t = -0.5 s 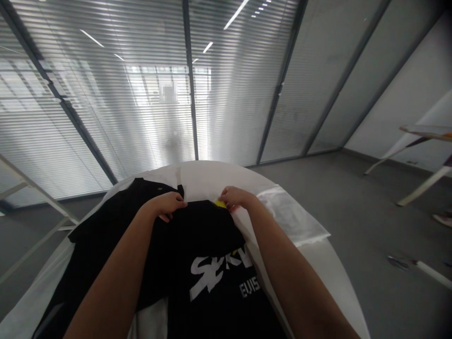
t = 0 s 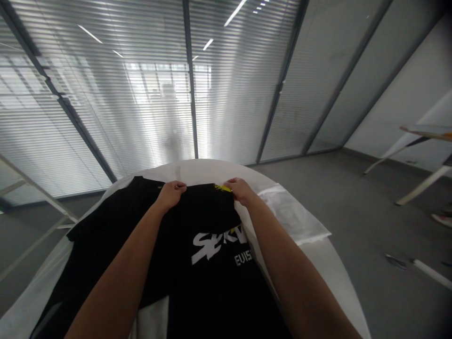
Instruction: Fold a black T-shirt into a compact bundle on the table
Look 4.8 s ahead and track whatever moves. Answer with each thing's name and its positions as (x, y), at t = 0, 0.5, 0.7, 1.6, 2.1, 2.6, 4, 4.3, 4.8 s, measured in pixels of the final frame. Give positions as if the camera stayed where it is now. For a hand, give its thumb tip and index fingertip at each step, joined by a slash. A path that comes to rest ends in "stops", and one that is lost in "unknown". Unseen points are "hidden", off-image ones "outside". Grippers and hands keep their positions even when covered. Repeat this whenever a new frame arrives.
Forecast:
left hand: (188, 188)/(187, 188) (190, 188)/(188, 188) (192, 191)/(191, 189) (188, 190)/(189, 186) (184, 188)/(184, 180) (188, 192)/(187, 177) (186, 198)/(190, 191) (183, 201)/(189, 200) (200, 201)/(198, 190)
right hand: (224, 184)/(225, 183) (221, 189)/(224, 183) (221, 189)/(222, 186) (217, 194)/(222, 176) (227, 193)/(228, 187) (221, 199)/(224, 185) (222, 204)/(212, 190) (229, 202)/(216, 200) (208, 203)/(214, 188)

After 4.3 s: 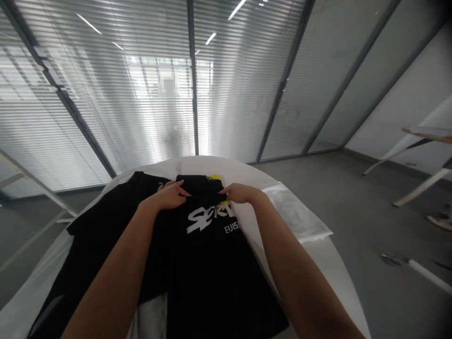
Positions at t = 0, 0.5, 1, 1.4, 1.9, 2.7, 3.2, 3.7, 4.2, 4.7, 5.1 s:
black T-shirt with yellow and white print: (213, 254) (213, 253) (213, 254) (213, 252) (213, 252) (213, 248) (213, 237) (216, 231) (217, 237) stops
left hand: (184, 197)/(190, 197) (201, 198)/(199, 187) (184, 187)/(181, 177) (182, 183)/(185, 175) (181, 185)/(183, 166) (183, 182)/(184, 172) (185, 177)/(184, 170) (187, 185)/(186, 178) (182, 203)/(191, 202) (208, 193)/(208, 186) (207, 192)/(206, 189)
right hand: (230, 199)/(217, 197) (209, 200)/(215, 185) (212, 187)/(218, 176) (216, 185)/(219, 172) (219, 176)/(219, 176) (223, 168)/(219, 168) (228, 168)/(223, 165) (233, 171)/(227, 169) (235, 187)/(233, 191) (221, 201)/(223, 181) (222, 194)/(221, 179)

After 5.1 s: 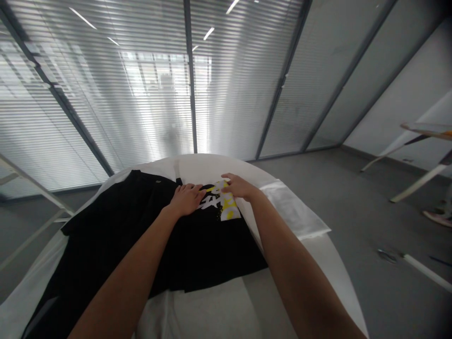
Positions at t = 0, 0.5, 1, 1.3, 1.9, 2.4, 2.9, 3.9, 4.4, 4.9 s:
black T-shirt with yellow and white print: (218, 235) (219, 235) (218, 234) (217, 235) (218, 233) (219, 231) (221, 228) (207, 203) (213, 216) (213, 217)
left hand: (205, 191)/(204, 187) (204, 190)/(203, 187) (206, 195)/(201, 184) (207, 196)/(202, 184) (191, 189)/(190, 189) (189, 185)/(190, 183) (186, 184)/(185, 181) (174, 179)/(177, 178) (206, 190)/(204, 190) (205, 194)/(198, 197)
right hand: (221, 192)/(219, 177) (222, 182)/(220, 173) (214, 183)/(214, 176) (212, 188)/(213, 181) (221, 185)/(225, 183) (220, 175)/(222, 175) (222, 171)/(225, 170) (241, 177)/(235, 175) (212, 189)/(212, 184) (211, 191)/(210, 186)

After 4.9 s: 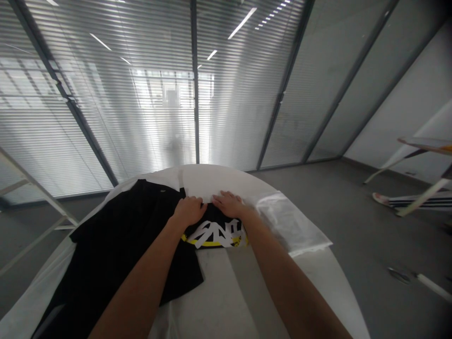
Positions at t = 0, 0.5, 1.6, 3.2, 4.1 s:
black T-shirt with yellow and white print: (215, 228) (215, 228) (211, 213) hidden hidden
left hand: (208, 204)/(201, 207) (204, 210)/(199, 212) (164, 194)/(166, 193) (153, 287)/(155, 256) (150, 284)/(158, 258)
right hand: (214, 201)/(213, 197) (222, 209)/(224, 207) (213, 191)/(211, 189) (329, 240)/(339, 226) (269, 252)/(262, 237)

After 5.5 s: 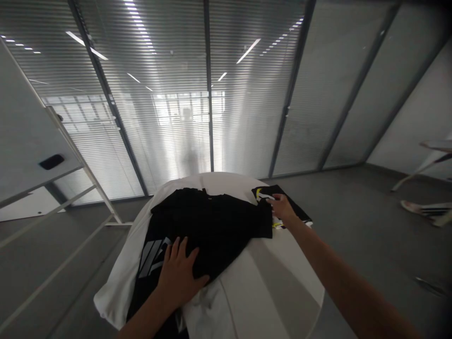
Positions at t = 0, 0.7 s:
black T-shirt with gray Nike logo: (201, 240) (197, 249)
left hand: (205, 275)/(199, 249) (238, 257)/(237, 269)

